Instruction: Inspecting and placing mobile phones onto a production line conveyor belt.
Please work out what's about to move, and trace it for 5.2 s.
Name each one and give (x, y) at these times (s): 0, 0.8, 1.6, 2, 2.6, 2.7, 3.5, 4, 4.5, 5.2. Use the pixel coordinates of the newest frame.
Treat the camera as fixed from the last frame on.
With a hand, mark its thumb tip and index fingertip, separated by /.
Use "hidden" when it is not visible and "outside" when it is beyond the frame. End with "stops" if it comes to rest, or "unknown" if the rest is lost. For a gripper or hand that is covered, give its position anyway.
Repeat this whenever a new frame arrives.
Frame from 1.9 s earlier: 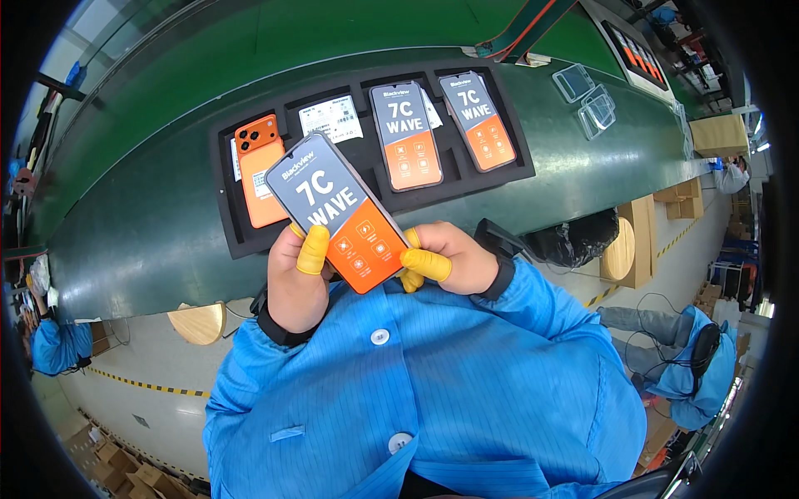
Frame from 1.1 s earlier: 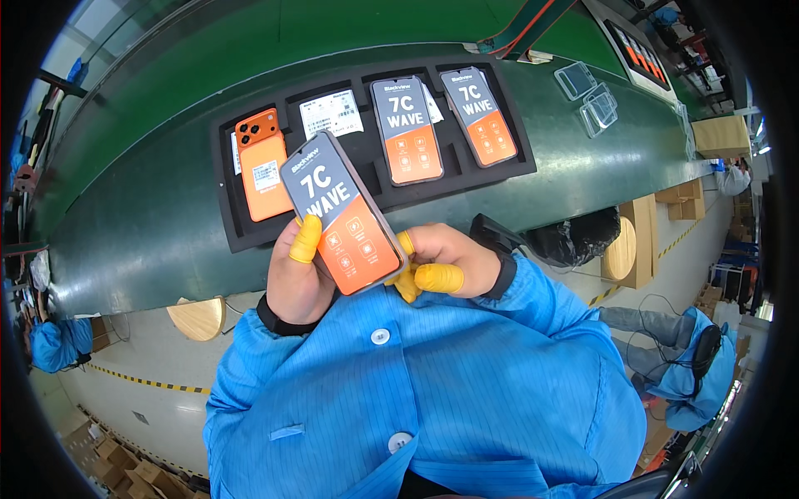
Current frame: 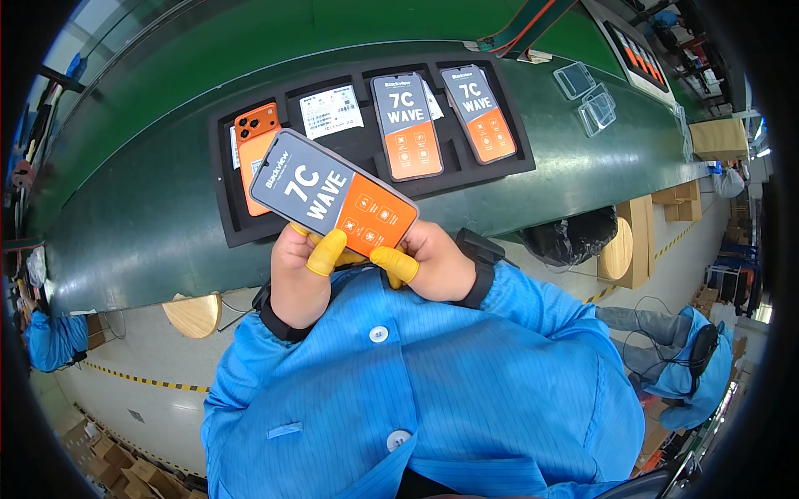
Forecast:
orange smartphone with 7C WAVE screen film: (333, 196) (329, 192) (324, 200) (335, 196) (335, 216) (336, 210) (328, 134) stops
clear plastic phone case: (598, 112) (598, 112) (598, 112) (598, 112) (598, 112) (598, 112) (598, 112) (601, 110) (594, 118) (369, 191)
left hand: (336, 237)/(341, 216) (338, 237)/(337, 212) (340, 247)/(332, 222) (309, 229)/(325, 210) (259, 202)/(277, 186) (263, 198)/(280, 182) (272, 209)/(288, 194) (264, 212)/(279, 196) (260, 212)/(274, 196) (331, 276)/(310, 209)
right hand: (374, 258)/(362, 245) (372, 260)/(358, 252) (367, 264)/(353, 253) (379, 260)/(369, 269) (406, 231)/(389, 233) (404, 226)/(388, 230) (403, 183)/(389, 161) (559, 112)/(574, 107) (578, 130)/(583, 131) (413, 248)/(410, 227)

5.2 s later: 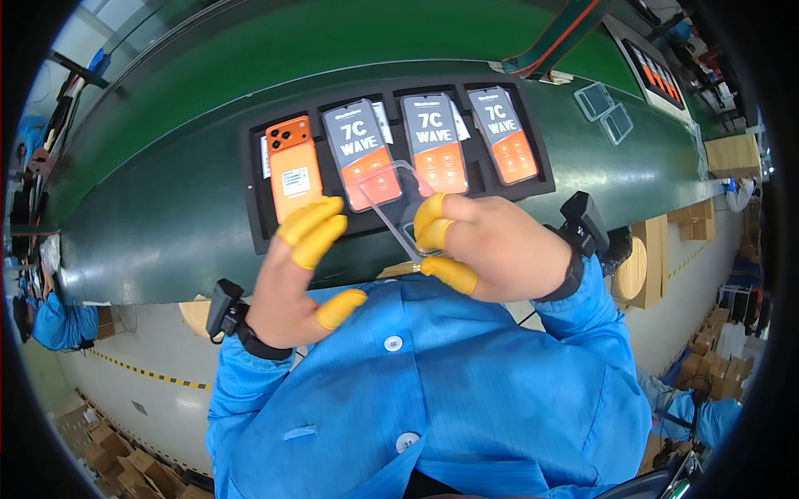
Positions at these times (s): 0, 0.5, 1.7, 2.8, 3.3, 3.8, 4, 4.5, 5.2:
orange smartphone with 7C WAVE screen film: (293, 168) (293, 168) (287, 158) (323, 214) (335, 227) (340, 241) (351, 249) (348, 252) (353, 255)
clear plastic phone case: (402, 212) (350, 262) (246, 261) (301, 223) (322, 229) (329, 238) (341, 246) (339, 251) (349, 253)
left hand: (359, 289)/(343, 225) (360, 276)/(357, 244) (212, 252)/(220, 242) (256, 204)/(267, 185) (277, 210)/(284, 188) (292, 221)/(298, 201) (299, 224)/(309, 203) (298, 234)/(313, 208) (333, 248)/(342, 231)
right hand: (439, 266)/(437, 247) (387, 288)/(383, 264) (283, 183)/(300, 152) (368, 221)/(343, 183) (378, 234)/(356, 200) (382, 231)/(372, 202) (370, 216)/(365, 192) (363, 212)/(357, 207) (369, 240)/(361, 222)

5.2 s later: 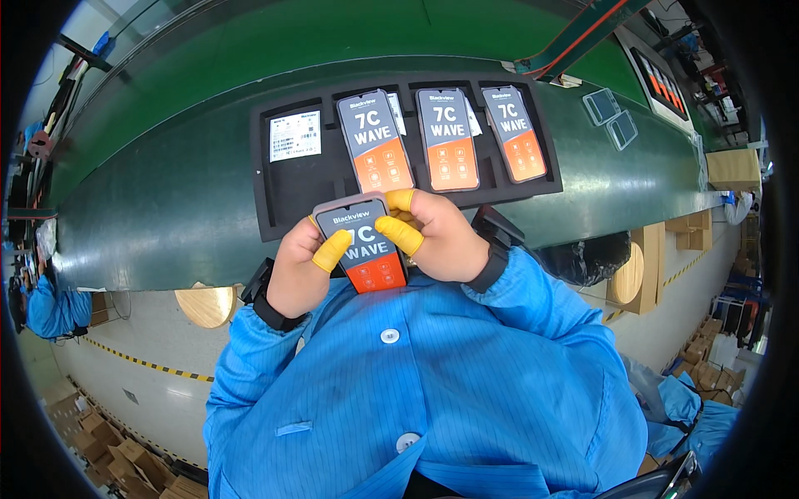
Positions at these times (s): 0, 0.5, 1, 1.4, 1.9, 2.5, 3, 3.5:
orange smartphone with 7C WAVE screen film: (365, 245) (339, 223) (322, 223) (323, 228) (327, 237) (337, 256) stops
clear plastic phone case: (363, 241) (339, 223) (322, 223) (323, 228) (327, 237) (337, 256) stops
left hand: (344, 237)/(353, 220) (295, 214)/(310, 197) (326, 244)/(345, 218) (329, 250)/(347, 224) (343, 266)/(355, 245) (359, 287)/(370, 269) stops
right hand: (381, 230)/(373, 211) (378, 236)/(374, 235) (386, 239)/(391, 254) (385, 248)/(392, 264) (390, 263)/(400, 276) (396, 287)/(410, 290) (399, 284)/(414, 288) (399, 280)/(411, 285)

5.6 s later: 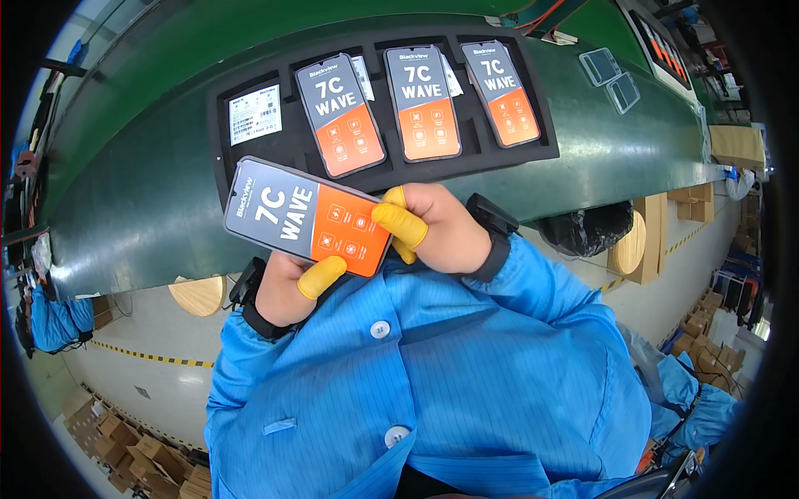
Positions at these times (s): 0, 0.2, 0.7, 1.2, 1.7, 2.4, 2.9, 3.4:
orange smartphone with 7C WAVE screen film: (310, 217) (305, 211) (311, 215) (312, 214) (313, 219) (302, 214) (248, 164) (263, 135)
clear plastic phone case: (310, 217) (305, 211) (311, 215) (312, 214) (313, 219) (302, 214) (248, 164) (263, 135)
left hand: (341, 256)/(352, 238) (338, 253)/(353, 235) (347, 250)/(360, 232) (337, 249)/(357, 233) (317, 247)/(330, 219) (278, 214)/(293, 188) (244, 185)/(254, 175) (254, 149)/(247, 151)
right hand: (375, 216)/(383, 235) (367, 227)/(369, 239) (364, 246)/(352, 236) (364, 246)/(353, 235) (378, 221)/(374, 236) (367, 230)/(366, 246) (378, 217)/(361, 221) (509, 151)/(493, 137)

